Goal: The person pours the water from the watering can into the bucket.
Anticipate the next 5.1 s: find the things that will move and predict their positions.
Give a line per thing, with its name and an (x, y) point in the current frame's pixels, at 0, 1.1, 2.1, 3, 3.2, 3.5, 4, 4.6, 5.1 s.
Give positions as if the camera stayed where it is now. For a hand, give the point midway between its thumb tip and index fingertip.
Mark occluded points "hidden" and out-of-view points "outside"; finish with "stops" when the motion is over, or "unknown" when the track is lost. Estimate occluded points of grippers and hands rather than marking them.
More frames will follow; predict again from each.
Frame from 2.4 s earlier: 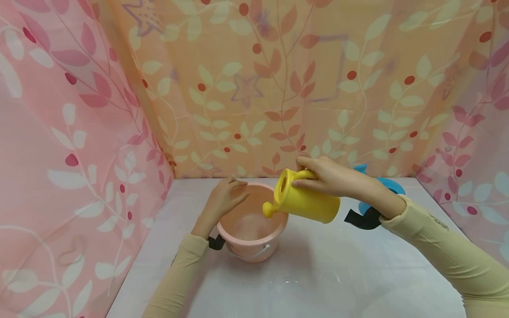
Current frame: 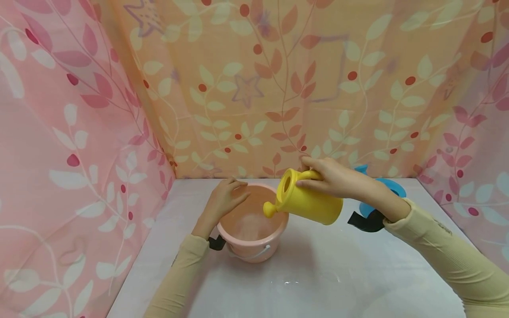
yellow watering can: (310, 200) (326, 204) (334, 208) (341, 209) (341, 209) (340, 207) (339, 210) (340, 214) (341, 209)
right hand: (301, 182) (329, 187) (344, 193) (356, 194) (358, 194) (359, 195) (361, 202) (360, 209) (360, 209)

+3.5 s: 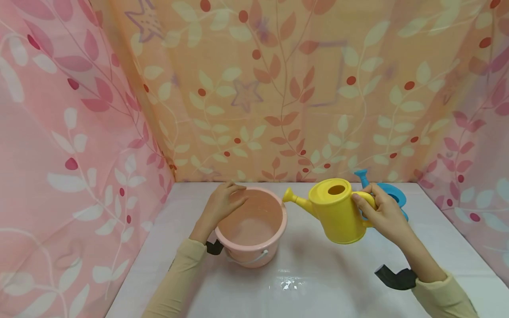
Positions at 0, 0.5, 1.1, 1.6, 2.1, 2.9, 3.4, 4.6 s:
right hand: (357, 200) (359, 206) (359, 214) (359, 213) (362, 214) (365, 216) (361, 216) (356, 216)

